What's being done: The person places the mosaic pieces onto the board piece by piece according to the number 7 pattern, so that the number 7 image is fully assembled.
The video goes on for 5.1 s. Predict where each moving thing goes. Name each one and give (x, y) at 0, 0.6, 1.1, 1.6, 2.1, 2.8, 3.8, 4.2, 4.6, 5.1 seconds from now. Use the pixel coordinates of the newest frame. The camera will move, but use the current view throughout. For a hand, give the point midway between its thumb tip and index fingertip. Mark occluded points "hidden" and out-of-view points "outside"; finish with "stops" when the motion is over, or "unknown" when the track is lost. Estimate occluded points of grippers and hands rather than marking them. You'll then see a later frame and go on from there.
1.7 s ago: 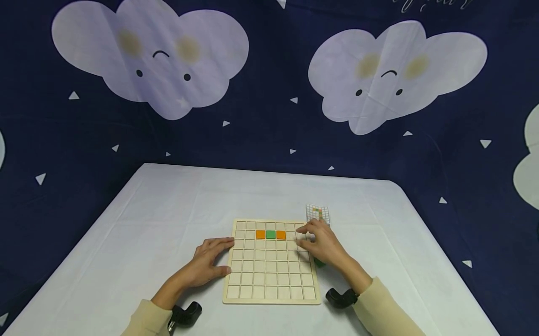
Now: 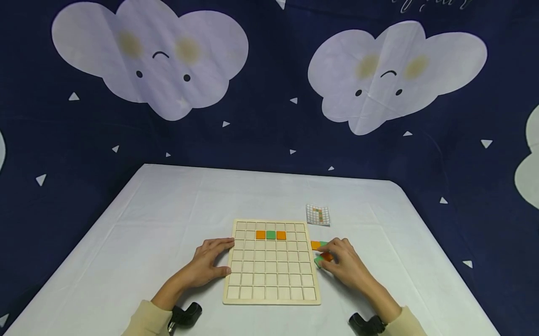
green square mosaic tile: (319, 261) (319, 261) (319, 261) (320, 263) (322, 265) (323, 266) (313, 254) (307, 249) (299, 244) (291, 242)
right hand: (319, 258) (320, 263) (319, 263) (320, 266) (323, 268) (324, 269) (314, 255) (308, 250) (300, 246) (292, 243)

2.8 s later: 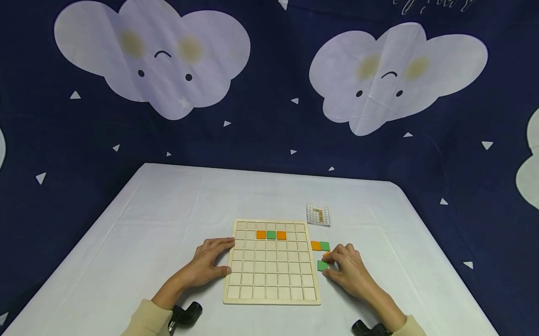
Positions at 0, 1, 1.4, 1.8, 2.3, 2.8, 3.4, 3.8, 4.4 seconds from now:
green square mosaic tile: (323, 266) (313, 254) (307, 248) (300, 244) (291, 241) (285, 243) stops
right hand: (324, 269) (314, 255) (308, 250) (301, 246) (292, 243) (286, 244) stops

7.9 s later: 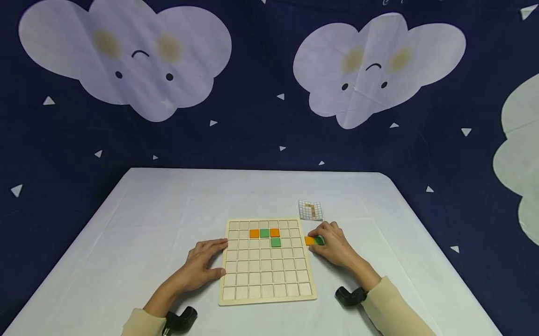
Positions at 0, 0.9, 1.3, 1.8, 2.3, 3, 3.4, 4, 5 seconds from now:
orange square mosaic tile: (310, 241) (310, 242) (310, 241) (302, 242) (295, 244) (283, 248) (278, 250) stops
right hand: (310, 242) (311, 242) (311, 242) (304, 243) (296, 246) (284, 249) (279, 251) stops

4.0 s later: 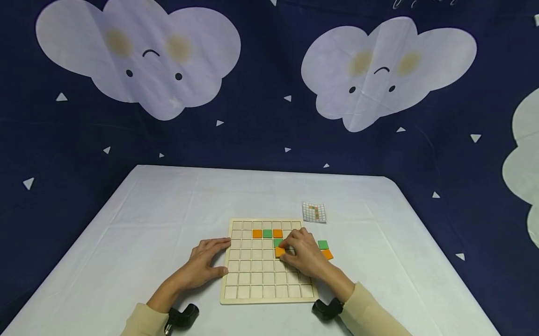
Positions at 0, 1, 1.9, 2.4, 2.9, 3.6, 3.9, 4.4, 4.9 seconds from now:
right hand: (280, 253) (279, 255) (299, 246) (307, 245) (314, 245) (320, 245) (323, 245) stops

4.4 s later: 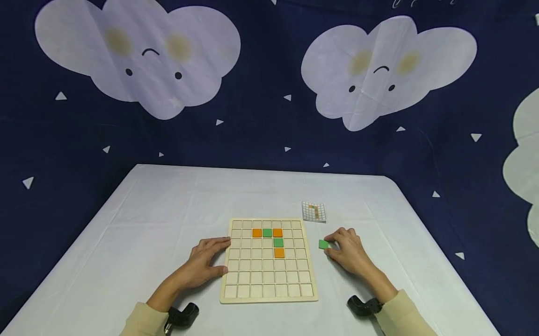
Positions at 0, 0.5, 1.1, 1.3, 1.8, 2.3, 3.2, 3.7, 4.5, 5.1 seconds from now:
green square mosaic tile: (323, 245) (323, 245) (317, 244) (315, 245) (306, 248) (295, 254) (284, 261) (281, 263) stops
right hand: (326, 246) (326, 246) (321, 246) (318, 247) (309, 250) (299, 256) (287, 262) (283, 265) (281, 266) (289, 260)

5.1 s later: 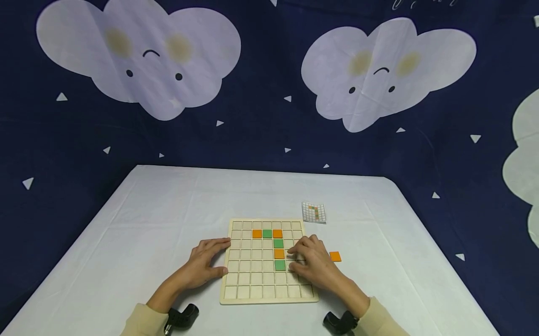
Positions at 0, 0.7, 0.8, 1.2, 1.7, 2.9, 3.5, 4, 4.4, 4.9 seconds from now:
orange square mosaic tile: (335, 257) (335, 257) (335, 257) (335, 257) (335, 257) (335, 257) (335, 258) (329, 256) (317, 257) (303, 264)
right hand: (290, 261) (309, 255) (311, 255) (318, 255) (324, 257) (336, 257) (338, 259) (333, 258) (320, 260) (307, 266)

